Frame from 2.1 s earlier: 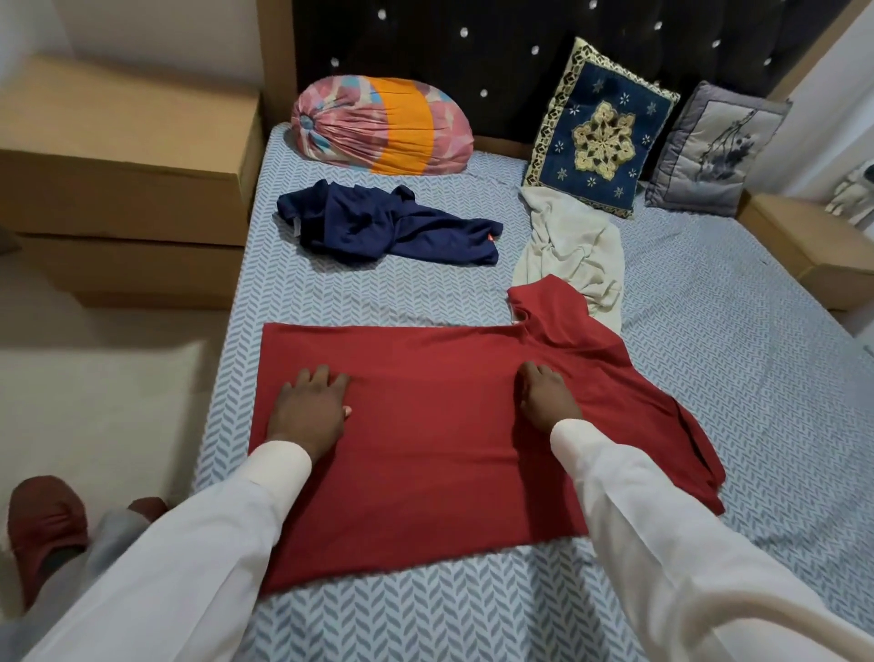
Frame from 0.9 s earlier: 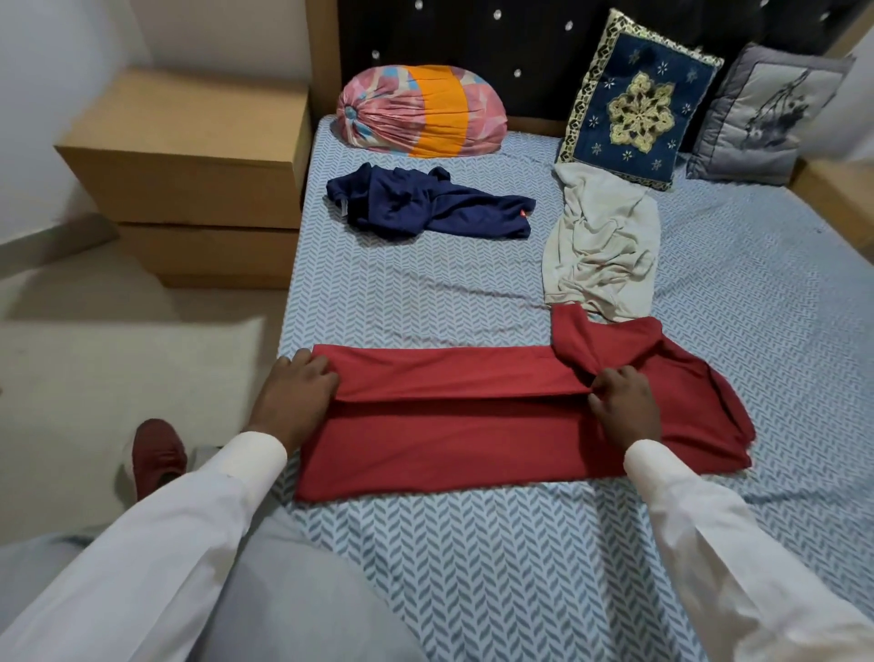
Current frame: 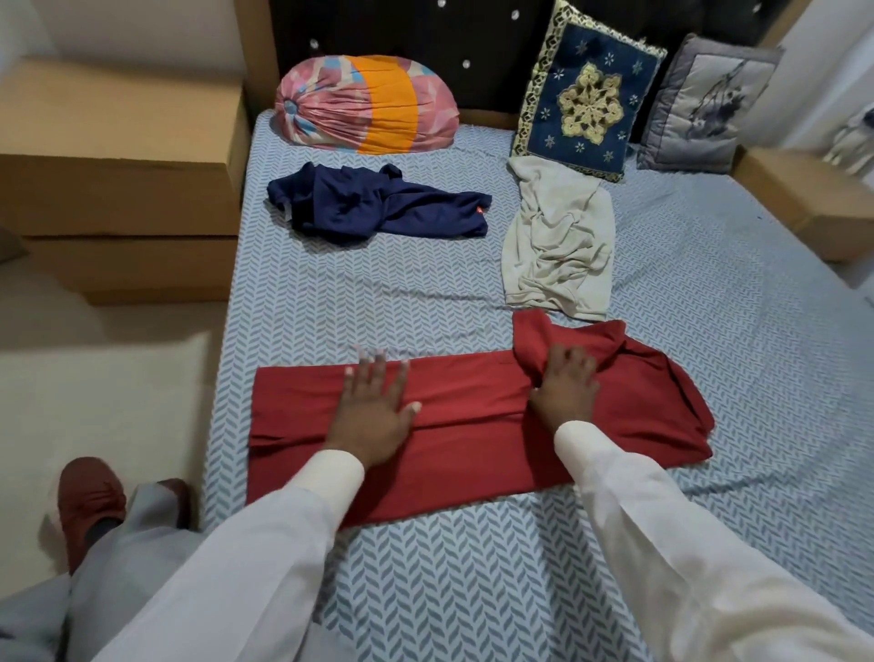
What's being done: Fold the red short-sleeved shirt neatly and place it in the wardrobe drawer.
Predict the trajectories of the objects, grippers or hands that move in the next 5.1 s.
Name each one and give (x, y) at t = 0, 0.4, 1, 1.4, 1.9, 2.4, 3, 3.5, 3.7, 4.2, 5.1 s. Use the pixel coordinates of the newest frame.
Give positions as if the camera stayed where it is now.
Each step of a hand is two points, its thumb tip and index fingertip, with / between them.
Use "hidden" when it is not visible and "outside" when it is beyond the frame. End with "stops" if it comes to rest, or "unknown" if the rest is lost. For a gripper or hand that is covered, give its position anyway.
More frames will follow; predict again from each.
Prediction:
red polo shirt: (478, 416) (467, 424) (460, 424) (457, 427) (459, 425) (455, 426) (457, 429) (451, 427) (463, 423) (496, 419) (519, 428)
left hand: (420, 400)/(402, 357) (454, 443)/(435, 390) (461, 449)/(440, 371) (462, 450)/(440, 366) (462, 454)/(439, 364) (463, 453)/(437, 359) (462, 453)/(438, 353) (461, 453)/(436, 355) (464, 436)/(426, 369) (310, 480)/(246, 440) (300, 498)/(296, 460)
right hand: (541, 394)/(556, 362) (585, 350)/(617, 309) (690, 420)/(734, 423) (635, 356)/(639, 368) (667, 387)/(680, 379) (637, 357)/(638, 350) (575, 348)/(576, 338) (619, 374)/(634, 363) (610, 396)/(619, 376) (426, 423)/(418, 405) (272, 385)/(304, 391)

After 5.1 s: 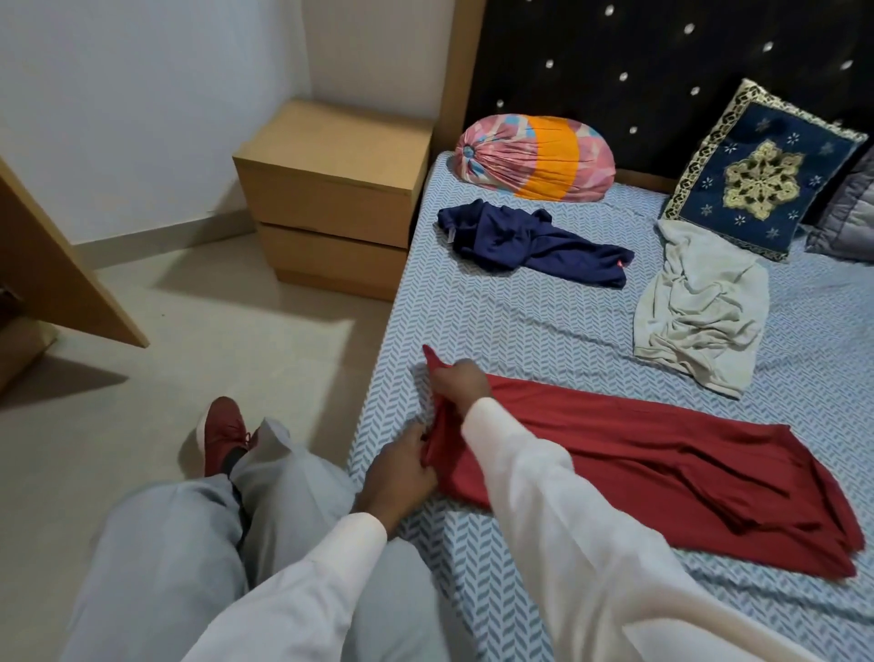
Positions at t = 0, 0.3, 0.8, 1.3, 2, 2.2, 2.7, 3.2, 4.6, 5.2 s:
red polo shirt: (635, 471) (646, 466) (643, 464) (639, 466) (641, 468) (643, 465) (551, 428) (577, 442) (615, 470) (610, 470)
left hand: (436, 464)/(435, 434) (469, 492)/(483, 463) (476, 466)/(465, 449) (462, 460)/(438, 444) (473, 483)/(453, 477) (484, 490)/(464, 477) (334, 413)/(322, 412) (418, 472)/(433, 418) (528, 510)/(534, 474) (528, 494)/(526, 471)
right hand: (425, 370)/(444, 383) (492, 407)/(498, 402) (500, 401)/(517, 388) (483, 457)/(517, 422) (450, 411)/(482, 398) (458, 410)/(475, 381) (352, 356)/(358, 349) (498, 415)/(501, 363) (700, 516)/(736, 459) (671, 490)/(698, 451)

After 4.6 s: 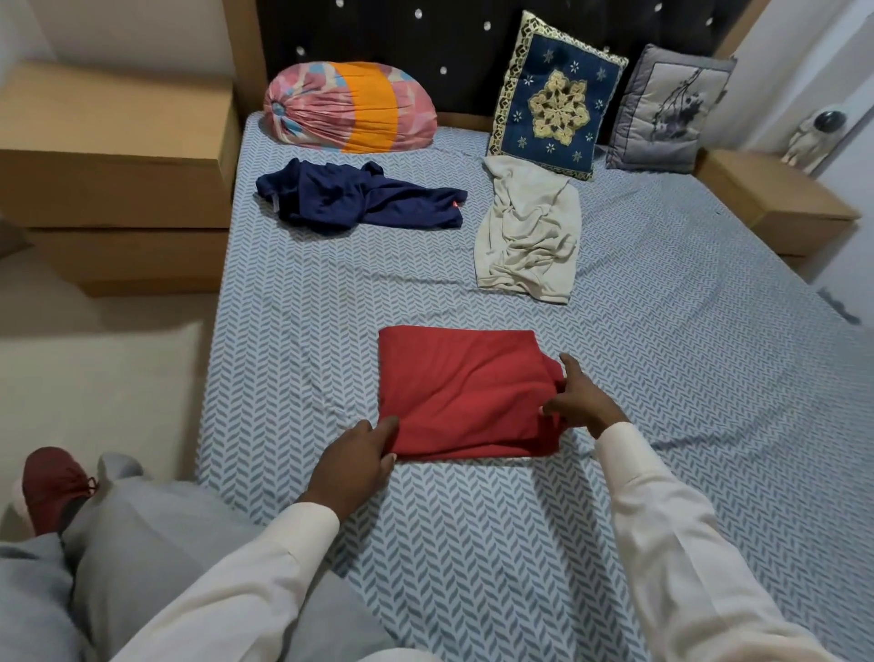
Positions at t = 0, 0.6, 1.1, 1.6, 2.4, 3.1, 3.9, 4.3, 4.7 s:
red polo shirt: (468, 393) (462, 394) (448, 403) (441, 398) (363, 396) (379, 388) (378, 381) (375, 361) (368, 423)
left hand: (395, 454)/(397, 420) (393, 440)/(388, 420) (396, 441)/(386, 435) (395, 435)/(381, 441) (278, 408)/(274, 395) (435, 479)/(442, 428) (425, 424)/(426, 410) (298, 377)/(317, 345) (246, 351)/(275, 333)
right hand: (541, 410)/(563, 354) (515, 395)/(531, 356) (380, 330)/(400, 326) (378, 341)/(386, 336) (293, 358)/(293, 360) (461, 348)/(440, 348) (460, 349)/(448, 341) (469, 327)/(468, 321) (483, 324)/(477, 313)

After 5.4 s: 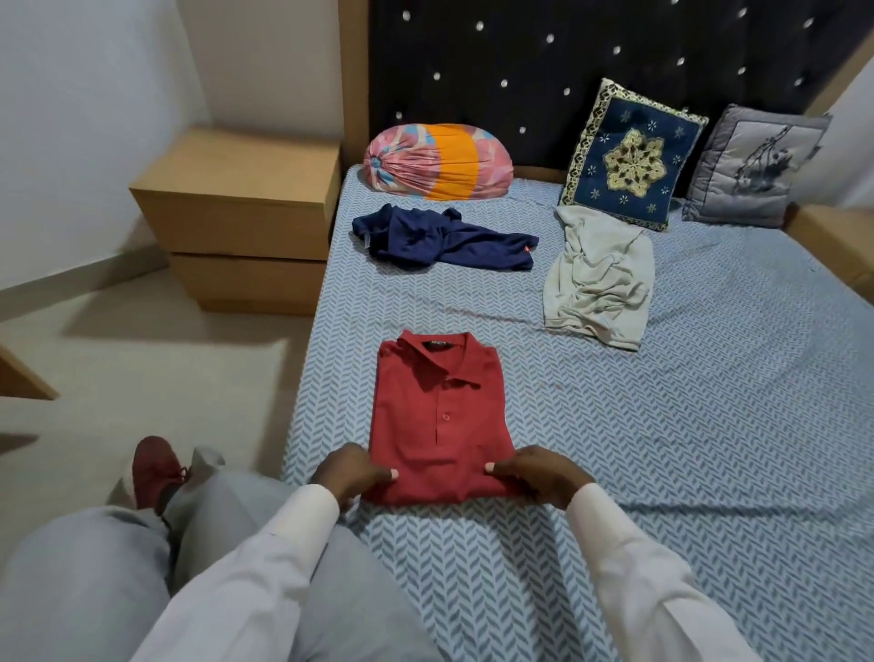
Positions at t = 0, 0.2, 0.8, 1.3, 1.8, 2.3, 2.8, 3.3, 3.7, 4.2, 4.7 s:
red polo shirt: (440, 423) (439, 420) (434, 468) (429, 466) stops
left hand: (397, 475)/(368, 478) (383, 464)/(362, 459) (410, 443)/(409, 414) (398, 393)/(398, 373) (414, 414)/(400, 393) (426, 399)/(426, 390) (409, 386)/(387, 358) (382, 397)/(354, 372) (394, 495)/(360, 486) (387, 458)/(369, 417) (386, 438)/(385, 395)
right hand: (482, 471)/(497, 480) (490, 466)/(495, 464) (451, 466)/(460, 444) (446, 469)/(456, 439) (427, 426)/(431, 420) (472, 397)/(451, 393) (457, 397)/(466, 381) (464, 387)/(476, 372) (484, 481)/(508, 484) (481, 454)/(501, 440) (463, 487)/(500, 425)

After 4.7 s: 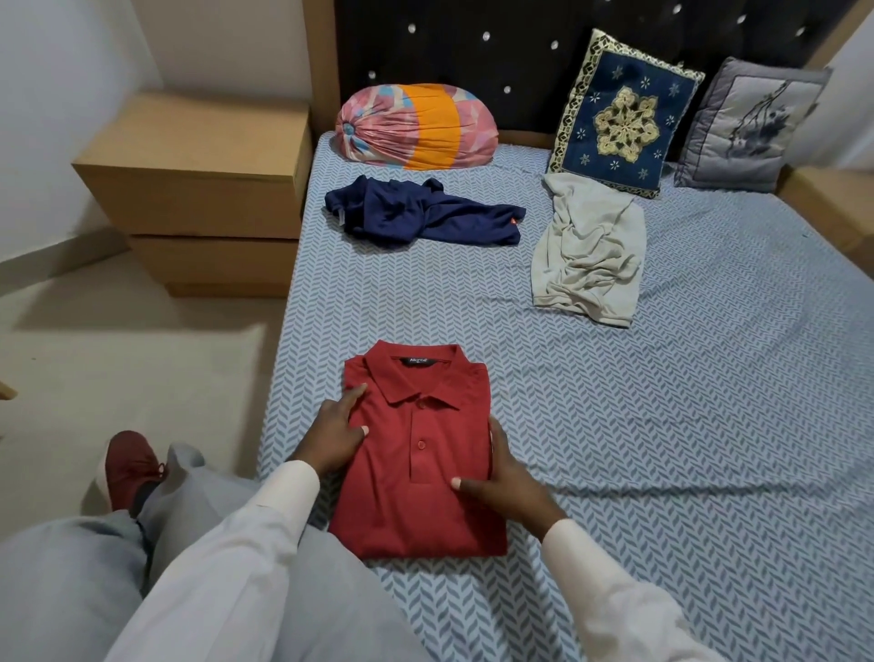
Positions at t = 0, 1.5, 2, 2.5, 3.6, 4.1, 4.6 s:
red polo shirt: (418, 455) (421, 453) (354, 407) outside hidden hidden hidden
left hand: (368, 432)/(365, 386) (378, 456)/(364, 393) (305, 403)/(310, 333) outside unknown
right hand: (449, 482)/(488, 413) (465, 447)/(455, 403) (382, 408)/(403, 338) (71, 231)/(72, 108) unknown

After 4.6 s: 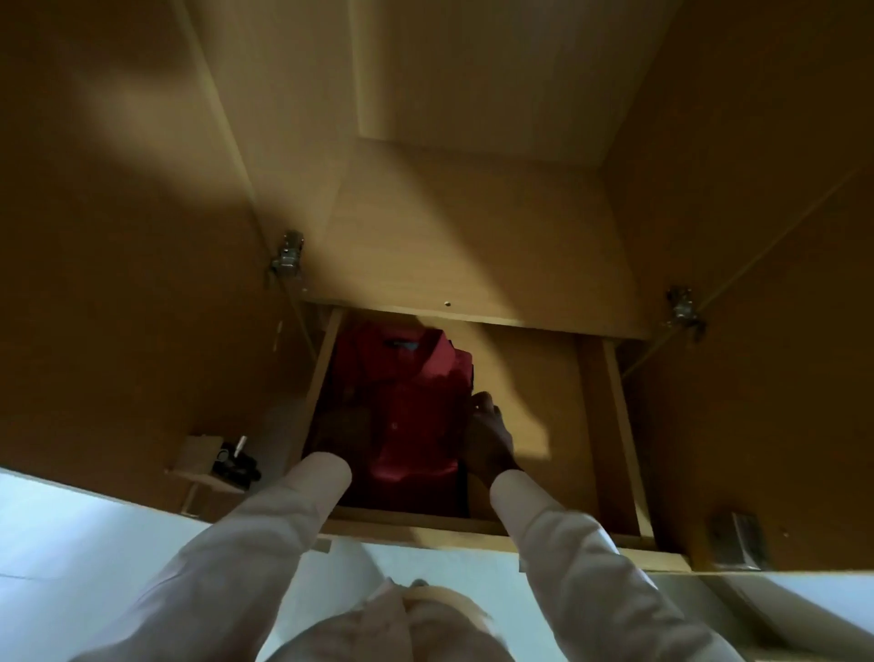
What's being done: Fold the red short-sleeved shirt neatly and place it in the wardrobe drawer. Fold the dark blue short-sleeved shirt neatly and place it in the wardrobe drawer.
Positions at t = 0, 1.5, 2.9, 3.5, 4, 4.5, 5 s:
left hand: (371, 424)/(359, 408) outside outside outside outside outside outside
right hand: (450, 432)/(457, 402) outside outside outside outside unknown

